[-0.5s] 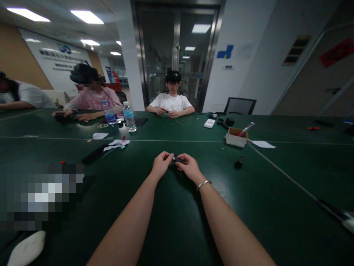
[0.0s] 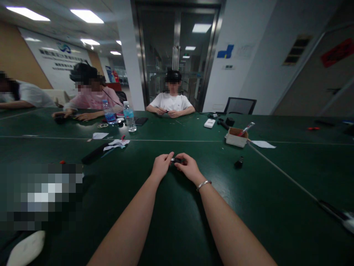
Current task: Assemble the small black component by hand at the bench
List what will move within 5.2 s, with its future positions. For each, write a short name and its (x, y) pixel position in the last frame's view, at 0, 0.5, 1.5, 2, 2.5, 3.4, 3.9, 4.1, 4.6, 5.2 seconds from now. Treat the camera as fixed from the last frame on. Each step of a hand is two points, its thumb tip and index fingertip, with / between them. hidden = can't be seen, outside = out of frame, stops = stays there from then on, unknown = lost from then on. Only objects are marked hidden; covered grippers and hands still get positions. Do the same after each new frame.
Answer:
left hand: (173, 153)/(171, 163) (174, 156)/(175, 154) (171, 151)/(173, 160) (174, 155)/(175, 153) (175, 155)/(174, 155) (176, 157)/(175, 156) (174, 156)/(176, 150) (174, 157)/(176, 153) (174, 155)/(175, 152) (175, 156)/(173, 158)

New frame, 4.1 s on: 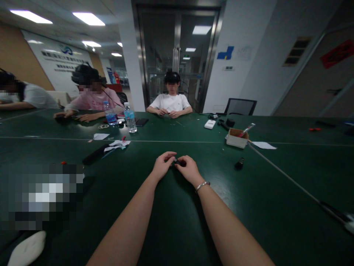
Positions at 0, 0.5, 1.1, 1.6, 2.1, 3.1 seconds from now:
small black component with silver end: (179, 162) (179, 162) (179, 163) (175, 165) (169, 165) (171, 165)
left hand: (175, 158)/(176, 154) (174, 156)/(175, 153) (176, 157)/(173, 159) (170, 154)/(169, 163) (165, 156)/(164, 167) (168, 158)/(166, 168)
right hand: (176, 165)/(177, 163) (176, 165)/(177, 162) (176, 165)/(176, 162) (172, 168)/(172, 163) stops

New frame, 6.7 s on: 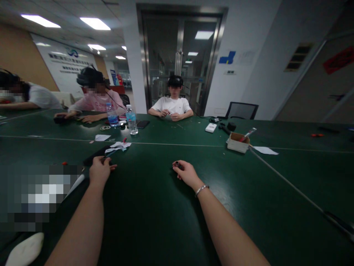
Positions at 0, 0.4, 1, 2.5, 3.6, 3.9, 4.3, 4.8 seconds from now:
left hand: (110, 159)/(106, 157) (110, 160)/(106, 160) (174, 163)/(175, 157) (174, 166)/(174, 164) (172, 162)/(174, 160) stops
right hand: (174, 168)/(172, 165) (174, 169)/(173, 166) (173, 167)/(174, 166) (179, 161)/(179, 161) stops

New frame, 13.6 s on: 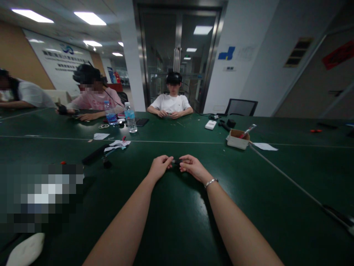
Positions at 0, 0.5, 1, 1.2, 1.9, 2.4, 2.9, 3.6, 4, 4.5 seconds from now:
left hand: (173, 157)/(172, 163) (173, 156)/(170, 166) (173, 157)/(171, 165) (173, 157)/(172, 164) (174, 161)/(173, 159) (174, 161)/(173, 160) (173, 157)/(172, 166) (173, 159)/(173, 155) (175, 161)/(174, 159) (174, 160)/(173, 159)

